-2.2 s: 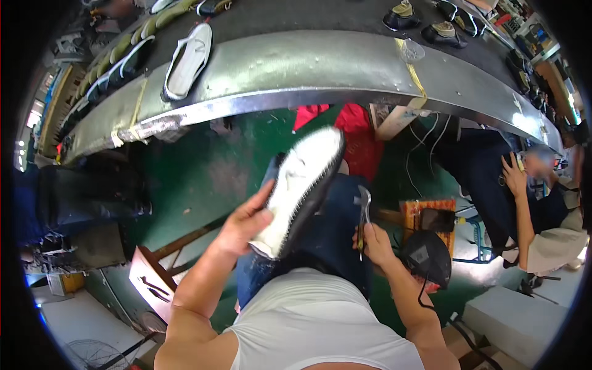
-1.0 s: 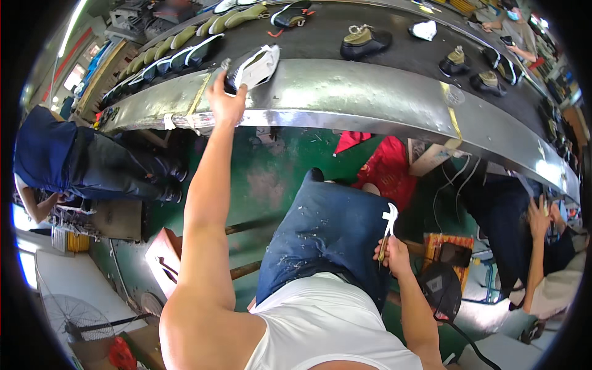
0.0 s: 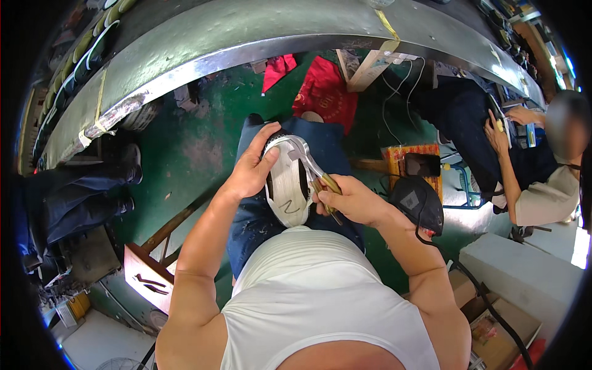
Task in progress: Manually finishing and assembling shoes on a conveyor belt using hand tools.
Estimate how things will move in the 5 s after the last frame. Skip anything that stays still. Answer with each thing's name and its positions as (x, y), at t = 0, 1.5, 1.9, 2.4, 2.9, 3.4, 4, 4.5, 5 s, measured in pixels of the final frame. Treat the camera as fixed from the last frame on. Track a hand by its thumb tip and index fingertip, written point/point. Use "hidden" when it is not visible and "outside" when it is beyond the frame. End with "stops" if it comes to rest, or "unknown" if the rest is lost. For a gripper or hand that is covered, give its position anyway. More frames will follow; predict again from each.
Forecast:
metal lasting pliers: (319, 180) (312, 187) (316, 175) (332, 144) (350, 153) (350, 165) (317, 181) (328, 169) (332, 139)
black shoe with pale laces: (288, 180) (308, 173) (308, 171) (308, 170) (309, 161) (295, 175) (306, 175) (305, 168) (309, 169)
left hand: (277, 151)/(277, 127) (294, 199)/(286, 165) (285, 163)/(282, 152) (300, 174)/(301, 147) (290, 203)/(279, 159) (305, 152)/(295, 130) (292, 176)/(287, 161) (303, 175)/(284, 146) (307, 177)/(310, 150)
right hand: (319, 194)/(312, 191) (339, 202)/(333, 178) (334, 195)/(334, 180) (339, 166)/(340, 154) (350, 167)/(342, 169) (350, 190)/(347, 185) (333, 199)/(337, 192) (329, 182)/(330, 188) (332, 166)/(336, 174)

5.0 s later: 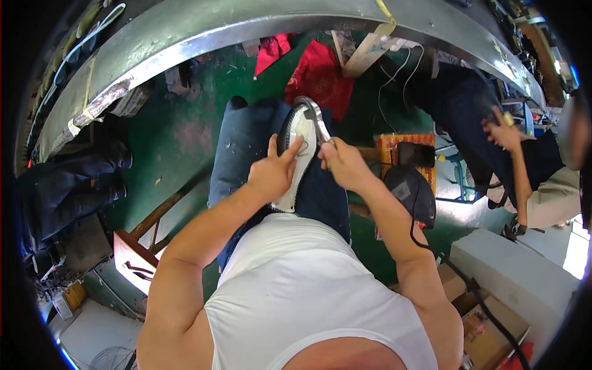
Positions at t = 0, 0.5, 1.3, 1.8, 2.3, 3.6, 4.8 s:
metal lasting pliers: (319, 125) (324, 158) (338, 136) (343, 124) (332, 131) (300, 165) (303, 140)
black shoe with pale laces: (296, 155) (289, 160) outside stops
black shoe with red-orange laces: hidden outside outside outside outside (277, 163) (283, 161)
left hand: (293, 163)/(298, 136) (282, 182)/(274, 153) outside outside outside (268, 133)/(269, 108) (270, 145)/(268, 121)
right hand: (318, 153)/(323, 161) (327, 174)/(328, 180) (343, 142)/(333, 153) (350, 119)/(340, 139) (335, 142)/(327, 147) (299, 180)/(290, 178) (303, 161)/(311, 167)

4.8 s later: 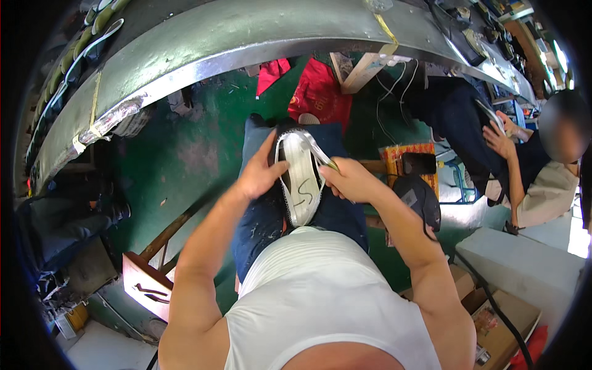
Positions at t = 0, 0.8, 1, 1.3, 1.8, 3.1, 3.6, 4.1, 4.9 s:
metal lasting pliers: (321, 155) (319, 199) (319, 198) (322, 198) (330, 181) (347, 181) (336, 187) (333, 191) (349, 181)
black shoe with red-orange laces: (299, 176) (316, 180) (314, 181) (313, 172) (316, 176) (307, 179) (320, 184) (315, 179) (313, 185)
left hand: (288, 161)/(283, 137) (299, 210)/(291, 174) (288, 178)/(296, 171) (285, 173)/(284, 167) (304, 188)/(308, 165) (303, 189)/(291, 159) (308, 188)/(305, 181) (308, 174)/(301, 156) (302, 177)/(309, 156)
right hand: (322, 175)/(329, 181) (349, 206)/(341, 187) (341, 207)/(342, 199) (338, 209)/(338, 198) (338, 196)/(343, 192) (349, 203)/(350, 198) (351, 205)/(355, 199) (338, 211)/(341, 211) (347, 192)/(343, 198)

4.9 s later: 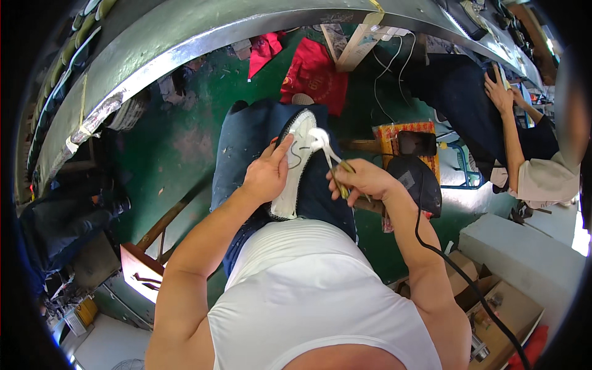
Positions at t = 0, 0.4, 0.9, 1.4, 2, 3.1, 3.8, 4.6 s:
metal lasting pliers: (331, 159) (304, 127) (327, 151) (321, 188) (320, 172) hidden outside outside
black shoe with red-orange laces: (293, 165) (291, 156) (294, 161) (303, 158) (309, 156) (280, 153) (283, 150) (277, 151)
left hand: (284, 158)/(290, 134) (284, 158)/(292, 134) (297, 160)/(287, 130) (307, 159)/(295, 131) (306, 180)/(287, 146) (263, 130)/(283, 136) (296, 168)/(293, 151) (282, 136)/(288, 137)
right hand: (332, 172)/(329, 179) (312, 140)/(325, 150) (328, 169)/(335, 174) (331, 206)/(335, 198) (327, 186)/(337, 181) (296, 173)/(303, 164) (294, 95)/(297, 83) (293, 140)/(293, 135)

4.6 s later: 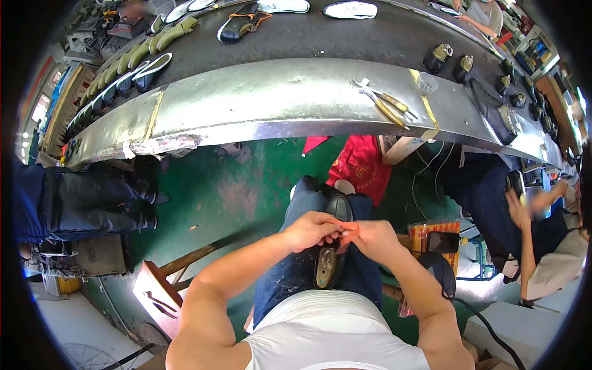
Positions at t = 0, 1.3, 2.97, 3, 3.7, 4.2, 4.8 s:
metal lasting pliers: (384, 102) (384, 102) (384, 102) (384, 102) (375, 107) (378, 119) (393, 136)
black shoe with red-orange laces: (331, 242) (334, 245) (337, 240) (332, 239) (300, 32) (309, 38) (309, 38)
black shoe with white S-marked insole: (350, 10) (350, 10) (350, 10) (350, 10) (350, 10) (387, 17) (310, 185)
left hand: (337, 230)/(342, 232) (303, 239)/(302, 240) (333, 254)/(322, 225) (329, 252)/(324, 226) (276, 40)/(278, 27) (384, 25)/(368, 19) (297, 206)/(293, 180)
right hand: (347, 237)/(347, 232) (366, 249)/(365, 251) (393, 154)/(402, 140) (400, 139)/(411, 125) (389, 127)/(393, 107) (395, 135)/(400, 123) (394, 159)/(395, 155)

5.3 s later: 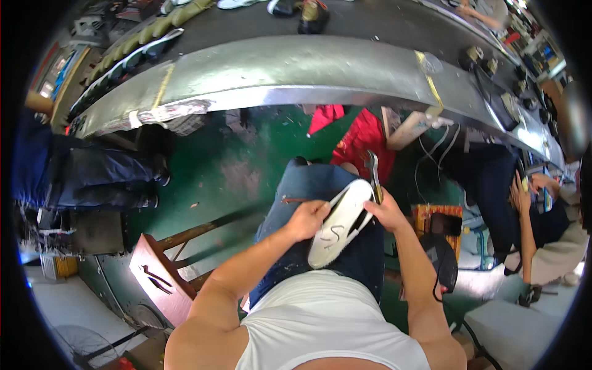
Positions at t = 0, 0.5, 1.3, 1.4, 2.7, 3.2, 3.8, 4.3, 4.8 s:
metal lasting pliers: (375, 178) (376, 207) (353, 230) (350, 226) (348, 211) (376, 182) (366, 193) (367, 197) (375, 220)
black shoe with white S-marked insole: (339, 224) (336, 212) (328, 224) (329, 223) (329, 217) (336, 228) (337, 225) (336, 216) (346, 225)
left hand: (328, 206)/(328, 208) (332, 189)/(331, 161) (321, 190)/(326, 172) (322, 190)/(327, 172) (326, 190)/(329, 171) (336, 208)/(339, 183) (318, 219)/(318, 210) (320, 209)/(322, 201) (329, 233)/(336, 209)
right hand: (363, 203)/(365, 190) (370, 234)/(369, 228) (353, 253)/(345, 246) (349, 252)/(342, 244) (352, 229)/(353, 225) (365, 207)/(364, 202) (352, 211)/(358, 209) (352, 226)/(360, 216) (368, 240)/(371, 237)

